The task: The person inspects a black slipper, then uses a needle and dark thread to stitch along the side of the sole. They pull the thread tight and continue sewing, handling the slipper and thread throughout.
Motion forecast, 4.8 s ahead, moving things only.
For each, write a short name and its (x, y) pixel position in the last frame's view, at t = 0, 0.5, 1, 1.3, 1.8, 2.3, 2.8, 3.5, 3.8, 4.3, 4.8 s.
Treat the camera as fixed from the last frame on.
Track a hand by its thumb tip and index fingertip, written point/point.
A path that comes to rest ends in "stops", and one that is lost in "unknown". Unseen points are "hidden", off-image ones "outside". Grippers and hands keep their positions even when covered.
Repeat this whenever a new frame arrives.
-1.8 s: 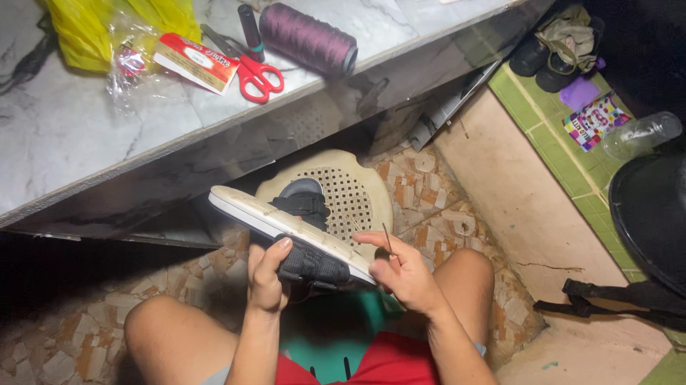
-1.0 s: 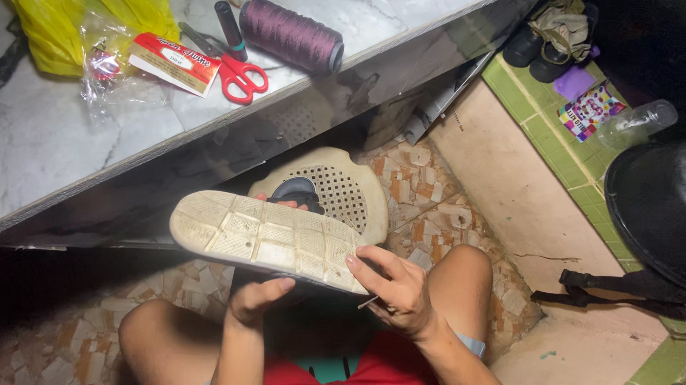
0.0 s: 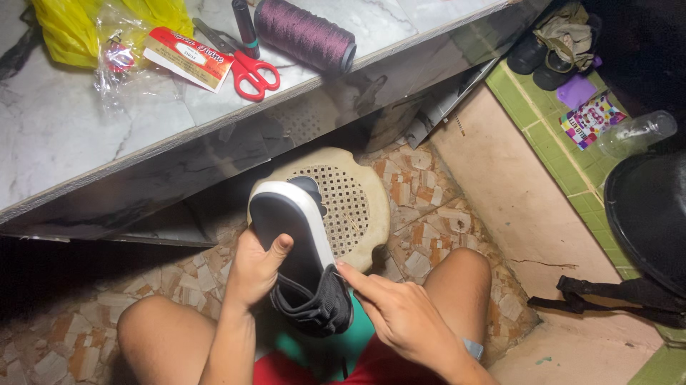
black slipper with white sole: (300, 255) (309, 264) (320, 259) (332, 263) (326, 267) (330, 270) (340, 279) (344, 282) stops
left hand: (289, 235)/(297, 218) (303, 237)/(305, 214) (344, 268)/(323, 212) (353, 269)/(333, 219) (343, 250)/(330, 208) (347, 264)/(343, 217) (357, 284)/(357, 229) (364, 298)/(353, 231) (360, 297)/(355, 222) (364, 300)/(359, 229) (366, 290)/(358, 229)
right hand: (362, 301)/(340, 260) (377, 313)/(351, 273) (386, 309)/(363, 271) (384, 307)/(367, 288) (384, 301)/(362, 273) (388, 310)/(366, 293) (402, 326)/(383, 315) (395, 327)/(384, 322) (388, 324)/(376, 319) (383, 327)/(372, 323) (388, 327)/(376, 312)

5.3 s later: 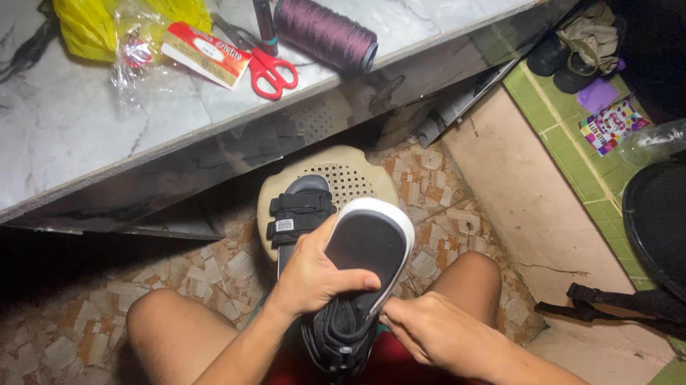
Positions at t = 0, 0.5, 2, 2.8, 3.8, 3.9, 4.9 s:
black slipper with white sole: (356, 283) (347, 257) (357, 265) (376, 237) (388, 212) (389, 215) (331, 236)
wooden-handled sewing awl needle: hidden (381, 281) (379, 289) (395, 266) hidden hidden (361, 230)
spool of dark purple thread: (325, 34) (325, 34) (325, 34) (327, 34) (330, 53) (323, 67) (291, 236)
left hand: (379, 282)/(372, 223) (363, 251)/(351, 198) (372, 249)/(364, 195) (347, 54)/(371, 13) (345, 86)/(299, 18) (338, 95)/(291, 28) (281, 212)/(287, 199)
right hand: (388, 326)/(382, 317) (394, 294)/(382, 274) (380, 295)/(379, 287) (395, 272)/(396, 267) (397, 248)/(394, 246) (397, 249)/(393, 245) (353, 235)/(352, 227)

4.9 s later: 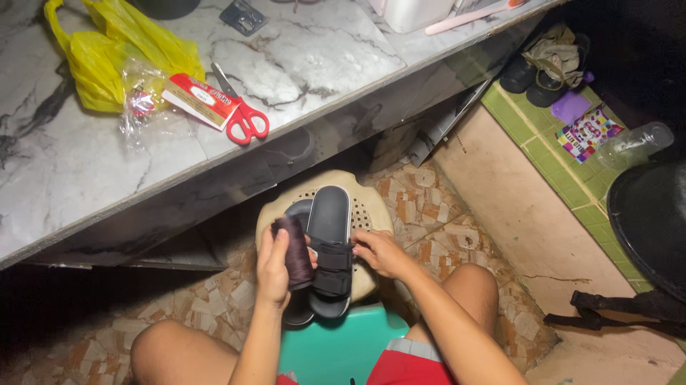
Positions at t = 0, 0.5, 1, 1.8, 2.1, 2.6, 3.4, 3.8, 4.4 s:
spool of dark purple thread: (293, 251) (301, 254) (314, 261) (325, 266) (303, 277) (310, 266) (301, 273) (269, 257) (310, 235)
left hand: (283, 230)/(289, 219) (288, 234)/(300, 228) (293, 242)/(316, 222) (335, 296)/(328, 242) (318, 304)/(317, 254) (326, 293)/(323, 242) (316, 303)/(310, 248) (289, 281)/(277, 236) (334, 264)/(314, 205)
right hand: (354, 250)/(353, 242) (359, 242)/(357, 225) (339, 253)/(340, 220) (387, 208)/(382, 209) (454, 169)/(450, 168) (417, 197)/(407, 201) (426, 202)/(430, 209) (450, 197)/(450, 202) (345, 242)/(345, 252)

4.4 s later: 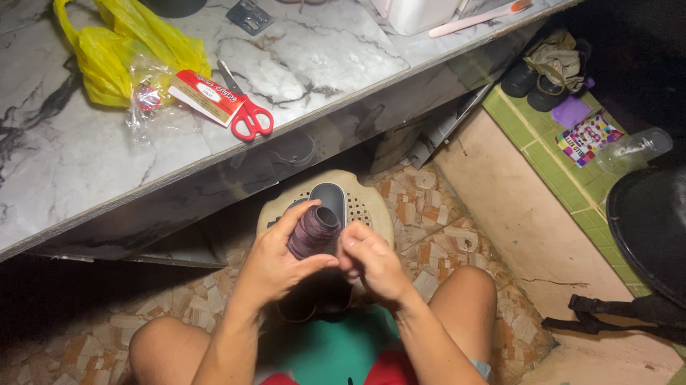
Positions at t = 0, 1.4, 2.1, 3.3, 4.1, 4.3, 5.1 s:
wooden-handled sewing awl needle: (369, 242) (369, 242) (369, 242) (369, 242) (365, 244) (366, 256) (357, 279)
spool of dark purple thread: (314, 233) (305, 92) (295, 82) (287, 81) stops
left hand: (337, 262)/(318, 204) (318, 122)/(308, 63) (320, 121)/(304, 52) (269, 284)/(283, 294) (255, 212)/(266, 211) (289, 211)/(295, 216) (318, 253)/(322, 251)
right hand: (348, 241)/(348, 250) (392, 218)/(391, 224) (363, 228)/(359, 229) (438, 201)/(437, 198) (371, 260)/(371, 235) (373, 262)/(372, 255) (363, 291)/(360, 285)

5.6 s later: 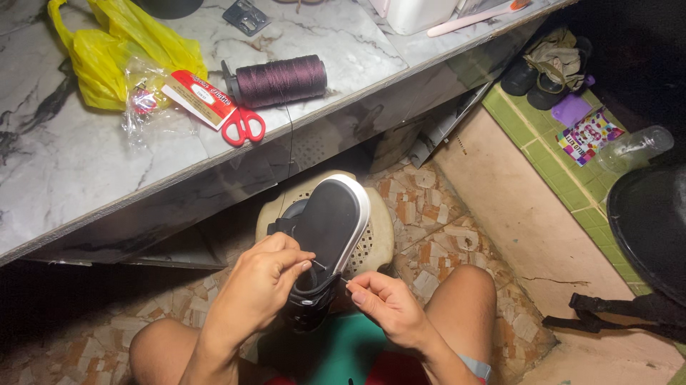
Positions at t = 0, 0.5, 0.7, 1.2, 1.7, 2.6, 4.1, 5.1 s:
black slipper with white sole: (326, 248) (326, 249) (331, 253) (347, 247) (344, 247) (340, 234) (327, 238) (313, 242)
left hand: (308, 266)/(312, 255) (308, 274)/(310, 266) (319, 280)/(321, 273) (317, 263)/(313, 266) (313, 262)/(311, 265) (329, 268)/(326, 265) (328, 271)/(326, 268) (330, 275)/(309, 262)
right hand: (355, 294)/(347, 294) (355, 301)/(340, 300) (349, 301)/(339, 302) (348, 281)/(337, 283) (347, 275)/(338, 279) (346, 261)/(343, 268) (342, 265)/(334, 257) (334, 257)/(339, 263)

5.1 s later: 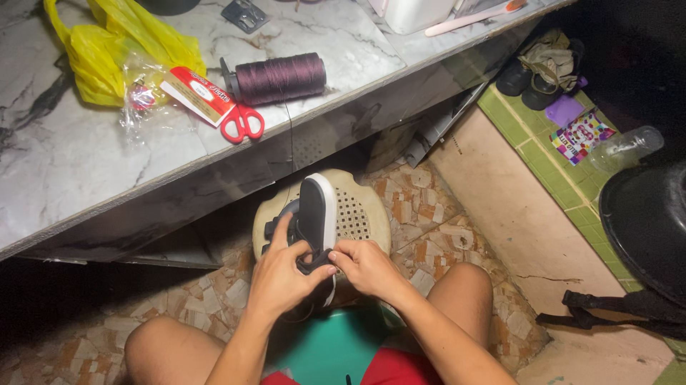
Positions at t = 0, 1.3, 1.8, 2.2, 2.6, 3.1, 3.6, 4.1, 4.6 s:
black slipper with white sole: (316, 237) (305, 238) (309, 245) (309, 244) (306, 244) stops
left hand: (330, 273)/(309, 260) (324, 256)/(316, 255) (324, 257)/(306, 250) (325, 255)/(302, 245) (323, 253)/(301, 245) (321, 252)/(296, 241) (316, 252)/(291, 242) stops
right hand: (333, 255)/(338, 261) (330, 259)/(329, 260) (335, 259)/(329, 261) (342, 256)/(339, 255) (341, 253)/(336, 253) (344, 259)/(338, 262) (348, 251)/(349, 251) (341, 233)/(348, 223) (348, 237)/(352, 226)

